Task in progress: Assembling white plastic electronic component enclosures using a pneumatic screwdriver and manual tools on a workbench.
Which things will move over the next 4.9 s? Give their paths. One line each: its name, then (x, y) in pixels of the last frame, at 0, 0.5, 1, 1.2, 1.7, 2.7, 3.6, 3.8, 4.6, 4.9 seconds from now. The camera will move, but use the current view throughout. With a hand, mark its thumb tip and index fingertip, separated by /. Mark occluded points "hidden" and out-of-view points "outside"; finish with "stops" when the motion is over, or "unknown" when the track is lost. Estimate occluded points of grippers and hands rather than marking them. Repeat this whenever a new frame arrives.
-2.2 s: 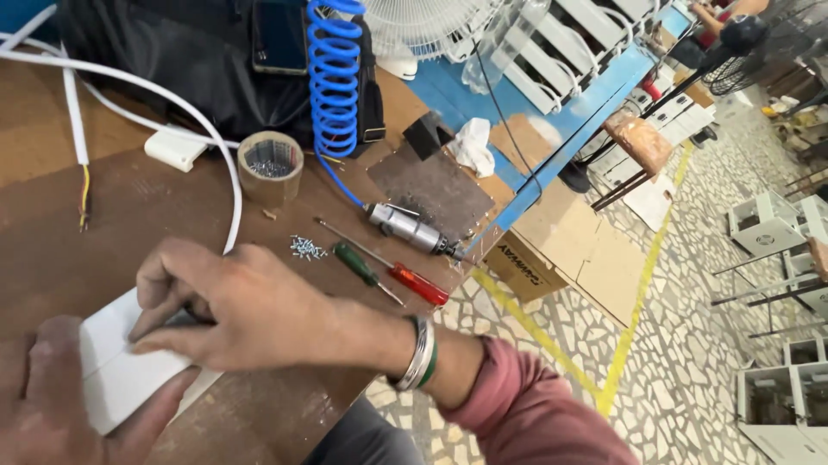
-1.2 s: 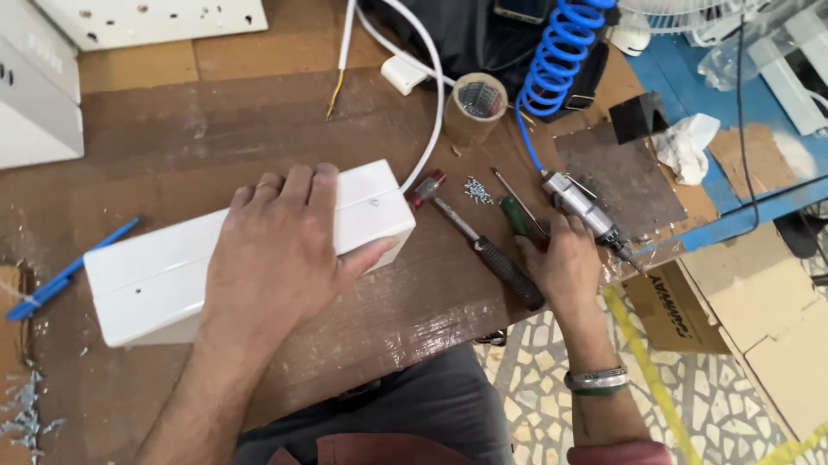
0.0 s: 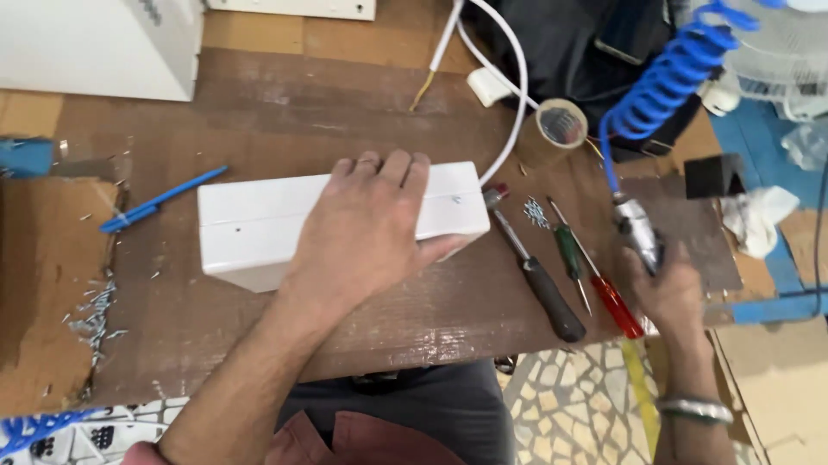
silver pneumatic screwdriver with blue hose: (642, 239) (650, 236) (682, 186) (649, 106) (507, 66) (479, 92) (513, 128) (510, 128) (492, 128) (494, 127)
left hand: (464, 234)/(408, 160) (467, 232)/(412, 162) (466, 236)/(412, 160) (463, 235)/(414, 162) (446, 237)/(446, 191) (456, 199)/(434, 193) (441, 200)/(435, 202) (438, 201)/(441, 201) stops
right hand: (630, 257)/(657, 241) (633, 251)/(648, 238) (677, 201)/(651, 170) (587, 124)/(566, 73) (451, 79)/(452, 24) (415, 175)/(396, 97) (435, 179)/(437, 114) (435, 182)/(427, 127) stops

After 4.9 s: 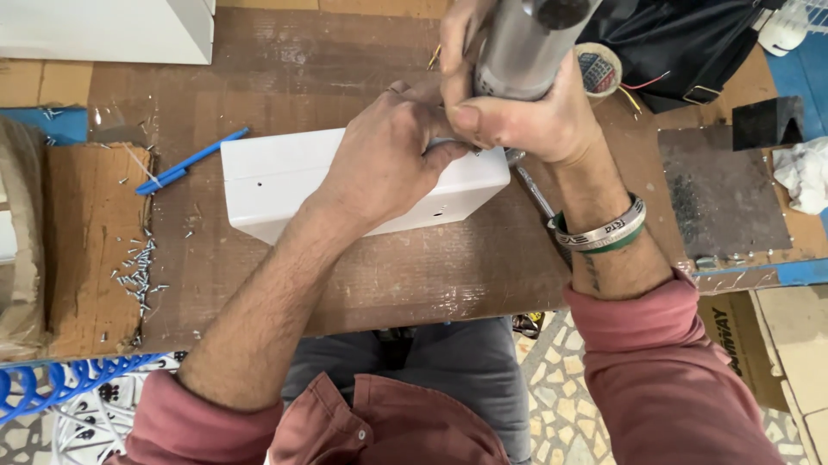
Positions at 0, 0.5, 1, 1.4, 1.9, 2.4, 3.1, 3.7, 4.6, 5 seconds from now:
white rectangular enclosure: (362, 182) (360, 182) (361, 182) (350, 182) (345, 184) (364, 205) (365, 196) (350, 209) (414, 205) (410, 177)
silver pneumatic screwdriver with blue hose: (528, 45) (549, 70) (603, 75) (708, 93) (678, 210) (672, 204) (661, 193) stops
left hand: (463, 152)/(469, 144) (462, 151)/(473, 143) (461, 150)/(470, 152) (466, 162)/(473, 156) (462, 157)/(448, 149) (262, 167)/(252, 150) (364, 195)/(347, 174) (418, 199)/(401, 171) (507, 176)/(507, 142) (519, 242)/(525, 220)
right hand: (454, 120)/(449, 54) (470, 127)/(476, 59) (507, 102)/(523, 37) (665, 50)/(642, 51) (638, 222)/(678, 198) (590, 254)/(619, 233) (600, 236)/(611, 219) (548, 172)/(542, 157) unknown

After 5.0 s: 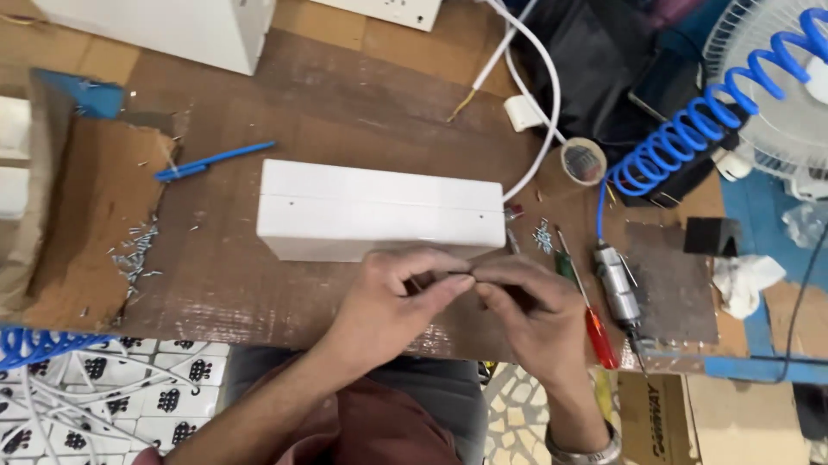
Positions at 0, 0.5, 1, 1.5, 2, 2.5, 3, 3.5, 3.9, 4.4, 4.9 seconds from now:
white rectangular enclosure: (380, 211) (363, 205) (368, 210) (367, 214) (365, 212) (366, 212) (365, 215) stops
small silver screw: (471, 274) (466, 208) (461, 209) hidden hidden hidden hidden hidden hidden hidden hidden
left hand: (465, 287)/(474, 268) (460, 250)/(445, 185) (461, 250)/(447, 189) (454, 252)/(446, 185) (456, 249)/(447, 185) (454, 248)/(447, 185) (454, 251)/(447, 189) (453, 251)/(446, 188) (456, 251)/(447, 189) (462, 249)/(454, 182) (460, 247)/(454, 178)
right hand: (474, 291)/(474, 275) (472, 217)/(470, 208) (472, 220)/(468, 209) (478, 217)/(466, 208) (478, 210)/(469, 200) (470, 214)/(470, 196) (466, 219)/(472, 182) (470, 217)/(479, 186) (474, 219)/(484, 182) (476, 225)/(494, 186) (483, 229)/(487, 195)

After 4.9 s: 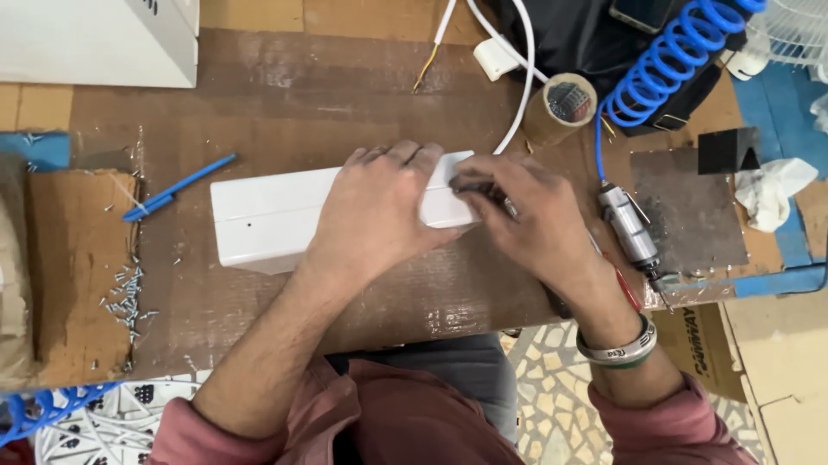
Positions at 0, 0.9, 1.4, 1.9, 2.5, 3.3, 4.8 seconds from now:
silver pneumatic screwdriver with blue hose: (631, 231) (631, 231) (631, 226) (630, 222) (653, 199) (587, 83) (540, 113)
left hand: (449, 224)/(428, 150) (443, 221)/(422, 155) (448, 232)/(433, 158) (440, 232)/(426, 158) (450, 225)/(437, 151) (433, 191)/(438, 187) (424, 189)/(444, 185)
right hand: (466, 204)/(463, 166) (466, 196)/(483, 160) (566, 180)/(590, 158) (590, 247)/(612, 232) (629, 227)/(647, 208) (481, 106)/(500, 50) (436, 155)/(463, 90)

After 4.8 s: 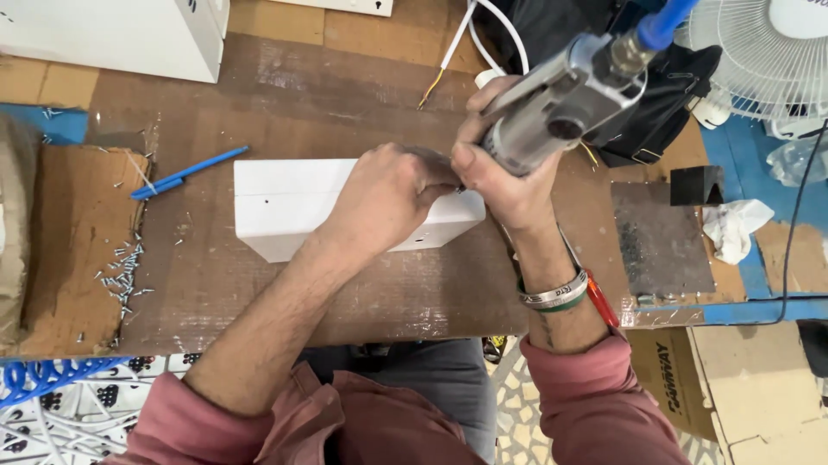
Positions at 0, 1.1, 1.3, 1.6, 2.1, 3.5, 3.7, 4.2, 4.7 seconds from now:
silver pneumatic screwdriver with blue hose: (543, 119) (552, 117) (565, 123) (592, 118) (789, 301) (669, 282) (668, 282) (667, 274) (722, 300)
small silver screw: (459, 191) (463, 197) (467, 201) (473, 206) (483, 214) stops
left hand: (437, 191)/(454, 189) (439, 194)/(459, 191) (443, 197)/(460, 190) (441, 193)/(454, 188) (545, 248)/(555, 237) (660, 283)/(648, 278) (659, 282)/(645, 277) (642, 273)/(636, 261) (552, 192)/(558, 188)
right hand: (452, 155)/(478, 101) (461, 153)/(487, 108) (463, 154)/(484, 100) (487, 135)/(511, 69) (725, 278)/(739, 254) (623, 289)/(642, 294) (622, 289)/(641, 288) (615, 286)/(636, 269) (654, 290)/(662, 300)

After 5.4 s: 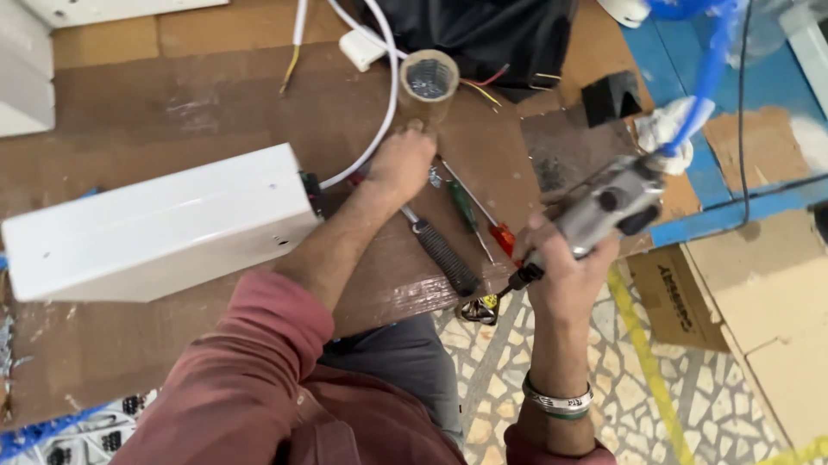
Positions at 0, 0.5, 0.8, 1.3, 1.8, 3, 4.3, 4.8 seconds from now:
white rectangular enclosure: (162, 223) (162, 223) (162, 223) (162, 223) (162, 223) (149, 181) (146, 197) (138, 203)
silver pneumatic screwdriver with blue hose: (602, 213) (459, 103) (93, 122) outside outside outside outside (404, 118)
small silver screw: hidden hidden (117, 283) (37, 276) outside outside hidden hidden
left hand: (418, 149)/(423, 152) (277, 301)/(285, 279) (118, 307)/(111, 283) (43, 294)/(26, 270) (49, 270)/outside (56, 223)/outside (40, 233)/outside (46, 246)/outside
right hand: (540, 214)/(547, 211) (418, 106)/(412, 71) (80, 92)/(13, 31) outside outside outside outside (374, 151)/(409, 135)

